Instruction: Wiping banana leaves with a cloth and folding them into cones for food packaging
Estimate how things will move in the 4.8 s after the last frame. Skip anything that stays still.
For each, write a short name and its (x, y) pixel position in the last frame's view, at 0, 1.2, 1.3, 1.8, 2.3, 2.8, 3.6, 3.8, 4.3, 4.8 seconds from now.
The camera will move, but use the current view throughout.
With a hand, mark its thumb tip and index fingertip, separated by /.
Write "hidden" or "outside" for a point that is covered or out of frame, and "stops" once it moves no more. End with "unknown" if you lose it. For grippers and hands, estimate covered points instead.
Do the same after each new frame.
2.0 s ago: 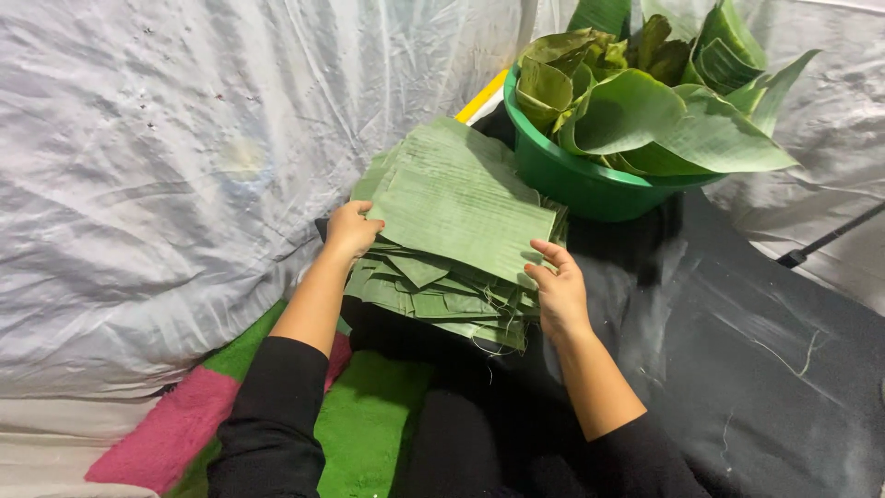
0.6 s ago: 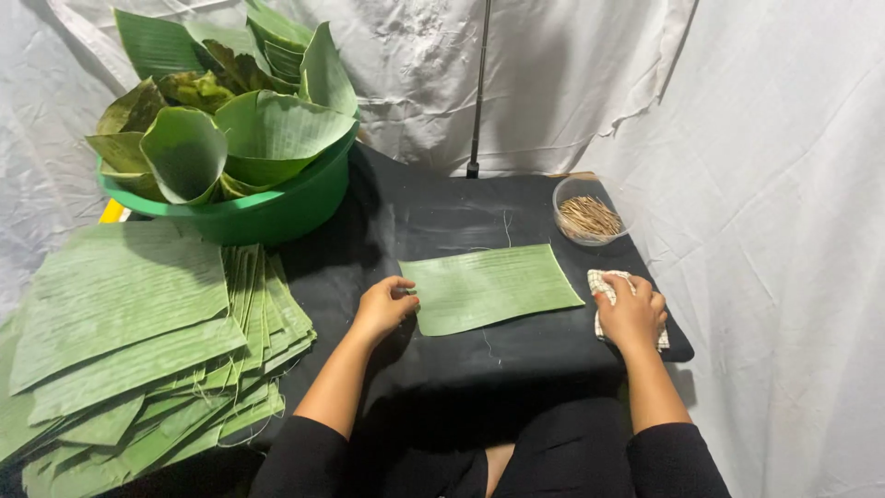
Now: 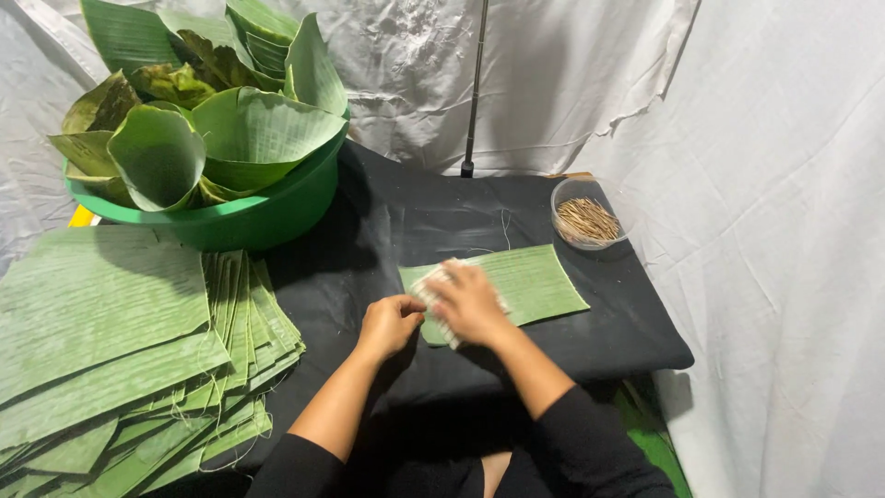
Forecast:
white checkered cloth: (456, 300) (549, 293) (564, 292) (497, 284) (554, 283) (550, 299) (561, 288) (546, 285) (496, 303) (496, 303)
right hand: (435, 305)/(425, 283) (523, 295)/(515, 273) (544, 292)/(535, 274) (468, 293)/(460, 271) (528, 276)/(525, 264) (529, 308)/(522, 285) (545, 287)/(539, 269) (540, 285)/(529, 267) (542, 290)/(540, 274) (571, 298)/(578, 283)

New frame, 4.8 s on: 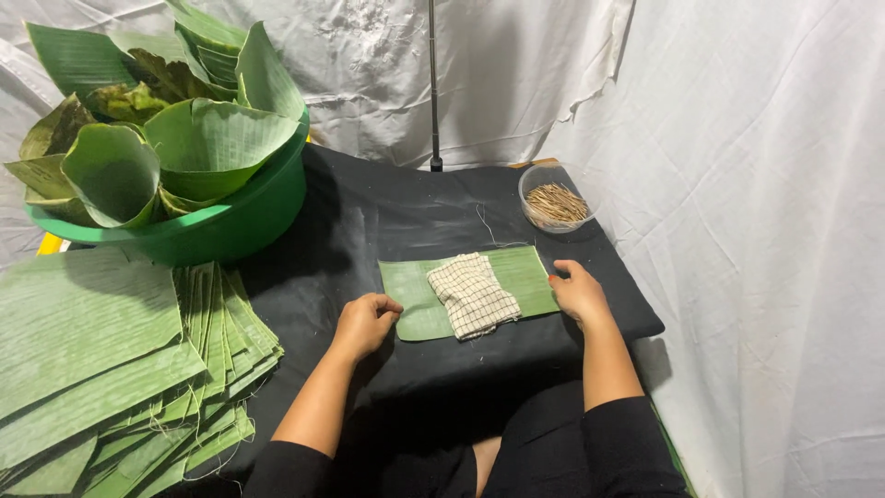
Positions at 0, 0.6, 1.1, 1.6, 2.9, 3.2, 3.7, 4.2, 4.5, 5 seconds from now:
white checkered cloth: (473, 295) (473, 295) (469, 287) (402, 298) (412, 265) (481, 295) (431, 297) (355, 289) (294, 312) (291, 322)
left hand: (393, 319)/(400, 314) (402, 316)/(398, 311) (513, 302)/(502, 279) (439, 309)/(432, 288) (447, 272)/(442, 255) (521, 329)/(509, 284) (469, 319)/(455, 289) (386, 300)/(378, 283) (333, 319)/(309, 296) (408, 347)/(409, 319)
right hand: (547, 282)/(554, 268) (551, 282)/(543, 264) (547, 288)/(534, 277) (551, 287)/(536, 277) (553, 287)/(537, 281) (554, 287)/(537, 282) (555, 287)/(537, 282) (557, 288)/(538, 282) (554, 286)/(541, 277) (552, 303)/(549, 285)

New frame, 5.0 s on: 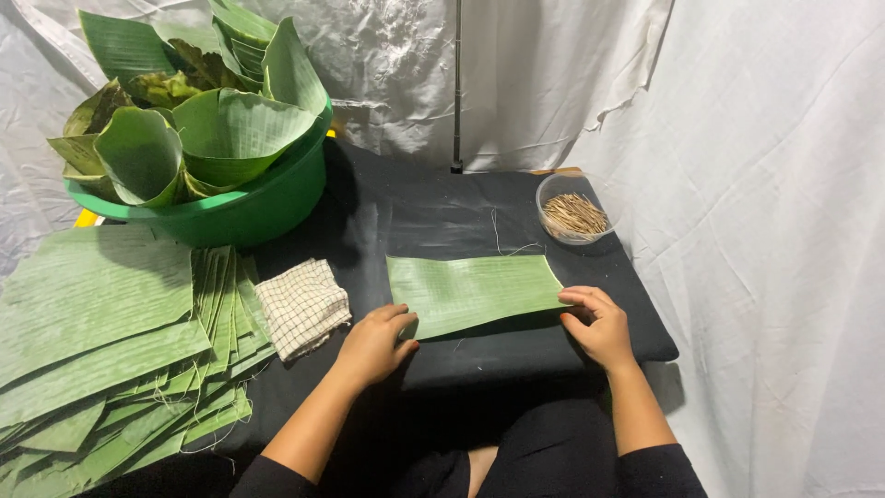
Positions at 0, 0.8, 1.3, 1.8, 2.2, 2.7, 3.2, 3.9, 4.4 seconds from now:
white checkered cloth: (301, 308) (301, 308) (301, 308) (303, 301) (310, 266) (502, 291) (449, 288) (494, 285) (393, 265)
left hand: (411, 345)/(415, 318) (386, 263)/(388, 261) (392, 266)/(390, 261) (342, 342)/(345, 285) (302, 292)/(298, 250) (536, 318)/(528, 276) (480, 307)/(470, 280) (524, 306)/(511, 276) (414, 273)/(405, 259)
right hand: (562, 317)/(560, 298) (556, 263)/(570, 223) (547, 292)/(544, 277) (552, 291)/(539, 284) stops

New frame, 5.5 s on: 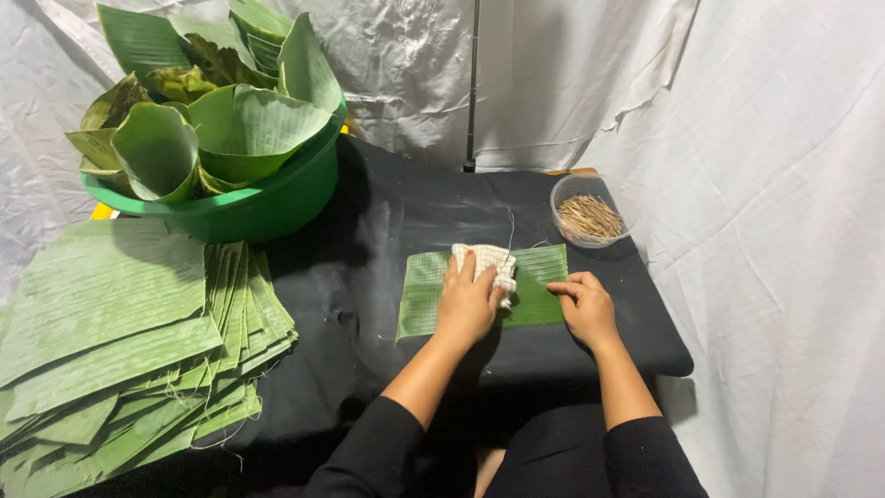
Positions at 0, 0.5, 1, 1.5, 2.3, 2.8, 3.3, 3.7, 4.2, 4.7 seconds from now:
white checkered cloth: (483, 277) (433, 274) (478, 301) (479, 292) (489, 271) (530, 274) (458, 295) (547, 288) (464, 290) (541, 271)
left hand: (502, 291)/(494, 271) (456, 288)/(447, 265) (472, 295)/(463, 271) (416, 316)/(410, 284) stops
right hand: (560, 296)/(548, 289) (560, 299)/(546, 290) (555, 298)/(550, 283) (442, 306)/(451, 270) (481, 278)/(466, 259) (510, 278)/(502, 256) (436, 303)/(436, 275) (535, 291)/(528, 274) (441, 293)/(442, 268) (537, 276)/(526, 259)

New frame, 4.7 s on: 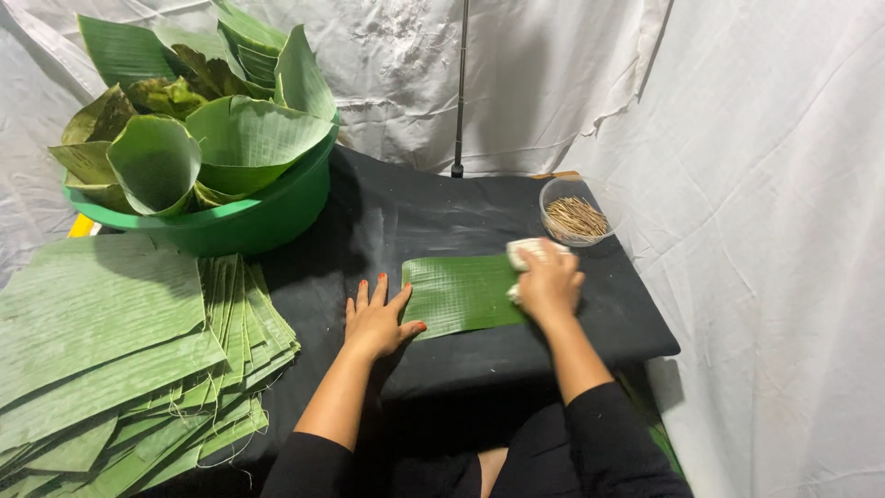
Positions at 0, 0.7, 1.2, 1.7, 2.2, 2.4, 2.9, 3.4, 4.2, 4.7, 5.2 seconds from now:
white checkered cloth: (541, 271) (556, 293) (618, 300) stops
left hand: (422, 324)/(407, 288) (421, 326)/(409, 290) (422, 349)/(422, 304) (427, 332)/(427, 295) (404, 305)/(408, 274) (400, 310)/(404, 275) (397, 304)/(397, 272) (395, 300)/(404, 266) (401, 256)/(402, 268) (410, 297)/(393, 266) (415, 272)/(395, 261)
right hand: (535, 277)/(523, 260) (544, 300)/(530, 277) (598, 301)/(589, 280) (566, 305)/(559, 286) (578, 321)/(560, 294) (557, 326)/(554, 297) (531, 337)/(537, 292) (543, 312)/(540, 299) (554, 237)/(555, 245) (552, 257)/(553, 255) (548, 290)/(544, 278)

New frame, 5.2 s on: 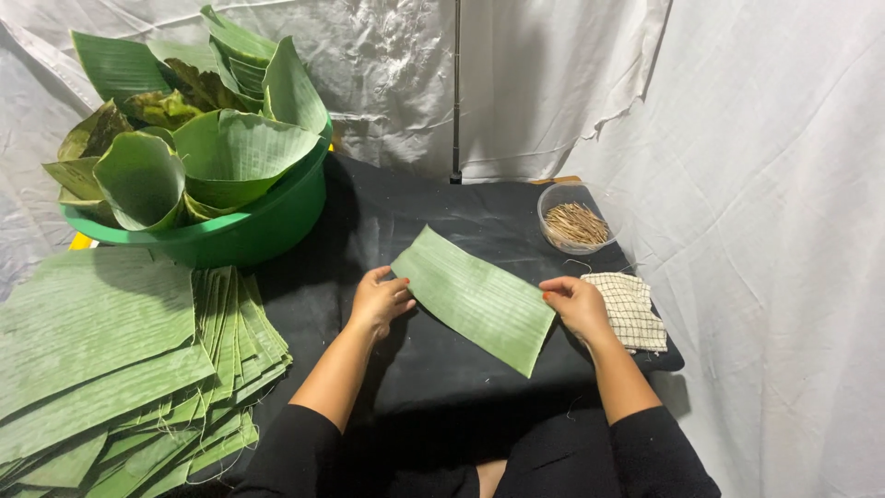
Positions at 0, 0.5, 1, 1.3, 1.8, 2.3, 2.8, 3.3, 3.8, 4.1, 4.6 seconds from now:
rectangular banana leaf sheet: (474, 297) (473, 284) (486, 308) (489, 331) (489, 345) (482, 338) (476, 329) (478, 294) (488, 282) (503, 289) (504, 302)
left hand: (410, 284)/(391, 272) (447, 281)/(414, 267) (446, 310)/(441, 262) (440, 315)/(466, 288) (446, 326)/(475, 306) (443, 337)/(455, 313) (438, 358)/(430, 304) (390, 298)/(411, 294) (479, 326)/(463, 266) (492, 339)/(482, 270) (489, 363)/(491, 340)
right hand: (546, 300)/(542, 287) (533, 321)/(526, 309) (536, 321)/(530, 303) (533, 309)/(523, 299) (514, 299)/(508, 286) (514, 310)/(505, 288) (516, 307)/(506, 291) (505, 333)/(502, 301) (510, 313)/(515, 315) (511, 324)/(525, 328) (512, 331)/(525, 330)

